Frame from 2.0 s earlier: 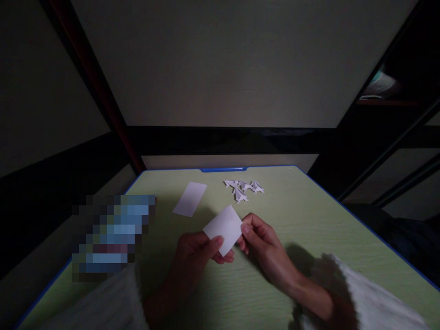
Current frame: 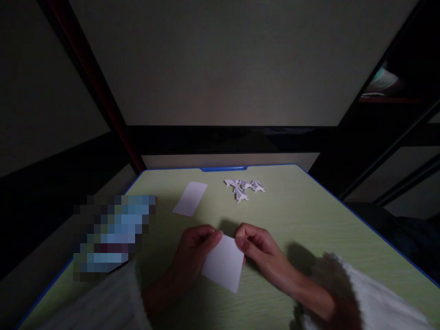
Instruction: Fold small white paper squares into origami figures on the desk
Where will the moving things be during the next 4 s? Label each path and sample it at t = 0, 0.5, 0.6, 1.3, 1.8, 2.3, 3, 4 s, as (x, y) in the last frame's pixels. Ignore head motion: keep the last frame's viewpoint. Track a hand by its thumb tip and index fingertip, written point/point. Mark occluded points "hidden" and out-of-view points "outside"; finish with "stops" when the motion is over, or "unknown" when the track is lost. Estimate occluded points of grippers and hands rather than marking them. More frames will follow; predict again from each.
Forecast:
white origami paper sheet: (224, 262) (220, 263) (219, 261) (211, 239) (222, 237) (225, 235) (231, 234) (232, 235)
left hand: (224, 234)/(215, 252) (222, 234)/(213, 254) (218, 230)/(212, 250) (207, 217)/(206, 230) (219, 229)/(215, 231) (225, 234)/(221, 238) (229, 236)/(230, 228) (229, 234)/(231, 233)
right hand: (235, 238)/(242, 255) (230, 244)/(238, 262) (231, 242)/(238, 261) (232, 255)/(222, 248) (231, 254)/(226, 247) (234, 240)/(240, 243) (237, 228)/(245, 236) (232, 232)/(244, 245)

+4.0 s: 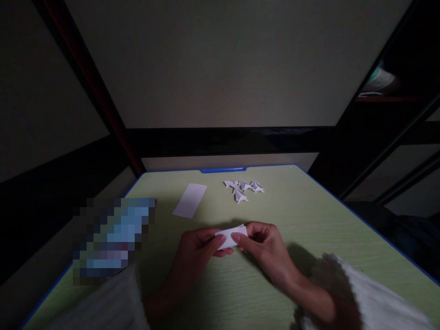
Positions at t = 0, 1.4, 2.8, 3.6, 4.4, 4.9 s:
white origami paper sheet: (231, 237) (231, 252) (231, 252) (239, 248) (224, 234) (230, 243)
left hand: (228, 236)/(230, 235) (235, 251)/(234, 270) (225, 249)/(226, 259) (227, 251)/(225, 266) (225, 232)/(225, 245) (232, 251)/(233, 255)
right hand: (232, 234)/(244, 247) (231, 244)/(234, 234) (235, 246)/(233, 256) (250, 228)/(254, 233) (239, 243)/(231, 236) (233, 246)/(229, 239)

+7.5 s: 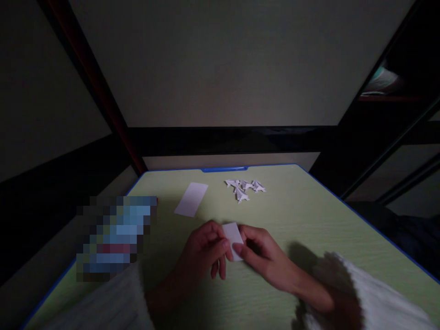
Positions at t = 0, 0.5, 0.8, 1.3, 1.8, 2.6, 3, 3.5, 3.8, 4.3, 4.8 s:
white origami paper sheet: (233, 240) (232, 255) (233, 255) (235, 244) (234, 241) (230, 248) (230, 243) (232, 257) (235, 256) (239, 240) (225, 232)
left hand: (232, 239)/(224, 244) (241, 254)/(228, 260) (239, 250)/(229, 260) (228, 239)/(222, 254) (229, 237)/(224, 246) (233, 247)/(230, 256) (232, 242)/(233, 246) (243, 269)/(234, 267) (244, 264)/(237, 266) (229, 247)/(231, 240) (203, 214)/(201, 222)

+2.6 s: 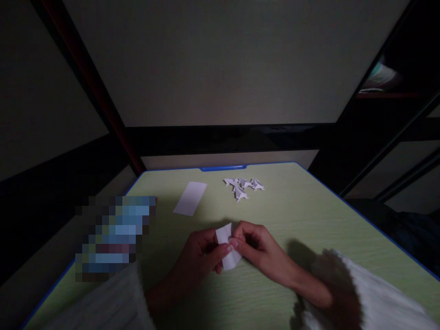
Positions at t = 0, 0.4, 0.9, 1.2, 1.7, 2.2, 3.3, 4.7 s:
white origami paper sheet: (228, 247) (228, 242) (231, 255) (233, 254) (237, 238) (223, 231) (234, 256) (233, 267)
left hand: (231, 245)/(229, 254) (230, 240)/(232, 245) (241, 268)/(233, 265) (242, 263)/(236, 264) (228, 245)/(229, 239) (201, 213)/(200, 221) (222, 227)/(216, 240) (222, 227)/(221, 238)
right hand: (230, 240)/(243, 249) (234, 231)/(245, 235) (230, 286)/(243, 270) (229, 285)/(245, 276) (238, 230)/(245, 248) (236, 230)/(248, 248) (234, 236)/(227, 229) (238, 255)/(227, 245)

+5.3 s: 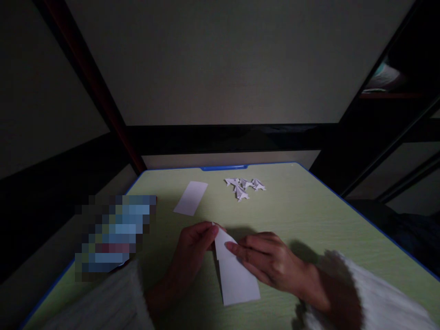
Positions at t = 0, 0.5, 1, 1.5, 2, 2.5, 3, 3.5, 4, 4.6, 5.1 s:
white origami paper sheet: (234, 268) (225, 279) (226, 295) (228, 272) (224, 261) (225, 260) (227, 268) (229, 275) (227, 272) (229, 271) (223, 260)
left hand: (223, 229)/(223, 238) (224, 234)/(218, 250) (236, 255)/(232, 271) (233, 246)/(230, 262) (227, 237)/(227, 250) (228, 238)/(228, 252) (232, 245)/(235, 259) (234, 250)/(235, 264) (233, 248)/(230, 262) (234, 247)/(222, 261) (227, 239)/(222, 252)
right hand: (239, 258)/(227, 247) (238, 253)/(235, 245) (233, 246)/(245, 264) (237, 225)/(244, 242) (231, 240)/(237, 251) (230, 239)/(238, 249) (230, 241)/(237, 247) (239, 225)/(250, 248) (235, 229)/(244, 247) (235, 228)/(247, 249) (229, 235)/(241, 254)

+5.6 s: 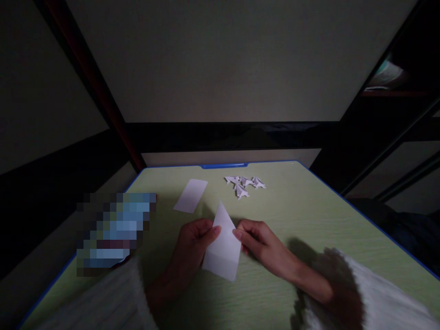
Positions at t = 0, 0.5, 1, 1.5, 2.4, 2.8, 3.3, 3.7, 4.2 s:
white origami paper sheet: (223, 246) (249, 269) (278, 242) (235, 260) (219, 228) (223, 233) (238, 236) (243, 236) (248, 243)
left hand: (225, 229)/(220, 239) (231, 241)/(228, 249) (224, 241)/(225, 255) (224, 227)/(220, 244) (196, 210)/(193, 224) (207, 216)/(204, 221) (229, 235)/(226, 234) (229, 244)/(237, 242) (231, 238)/(227, 254)
right hand: (233, 231)/(242, 248) (238, 239)/(248, 248) (261, 219)/(265, 227) (235, 233)/(242, 247) (237, 227)/(243, 231) (237, 230)/(246, 221) (241, 223)/(249, 201) (244, 219)/(251, 202) (243, 229)/(244, 219)

